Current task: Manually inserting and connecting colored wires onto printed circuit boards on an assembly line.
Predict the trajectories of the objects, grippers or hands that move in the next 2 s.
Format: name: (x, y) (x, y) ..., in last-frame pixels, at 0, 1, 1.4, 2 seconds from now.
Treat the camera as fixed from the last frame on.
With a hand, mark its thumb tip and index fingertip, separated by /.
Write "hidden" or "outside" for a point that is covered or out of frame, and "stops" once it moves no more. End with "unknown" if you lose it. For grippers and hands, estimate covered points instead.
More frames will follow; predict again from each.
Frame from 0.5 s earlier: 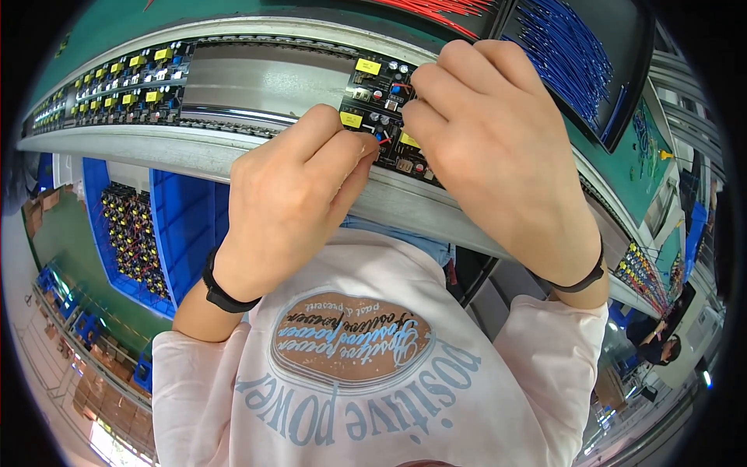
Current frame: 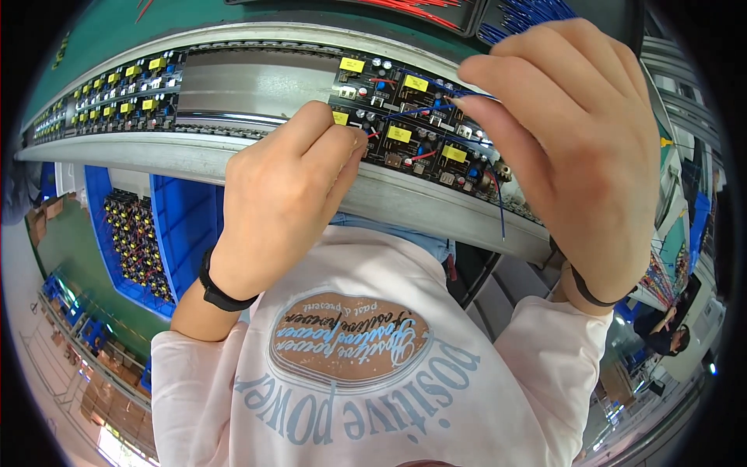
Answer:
black circuit board panel with wires: (416, 123) (416, 123) (438, 140) (571, 202)
black circuit board panel with yellow components: (141, 91) (141, 91) (159, 81) (169, 67)
left hand: (353, 153)/(352, 147) (307, 137)/(313, 93) (153, 99)/(118, 86) (171, 88)/(145, 67)
right hand: (508, 124)/(509, 97) (364, 210)/(334, 178) (372, 161)/(355, 131) (524, 201)/(526, 181)

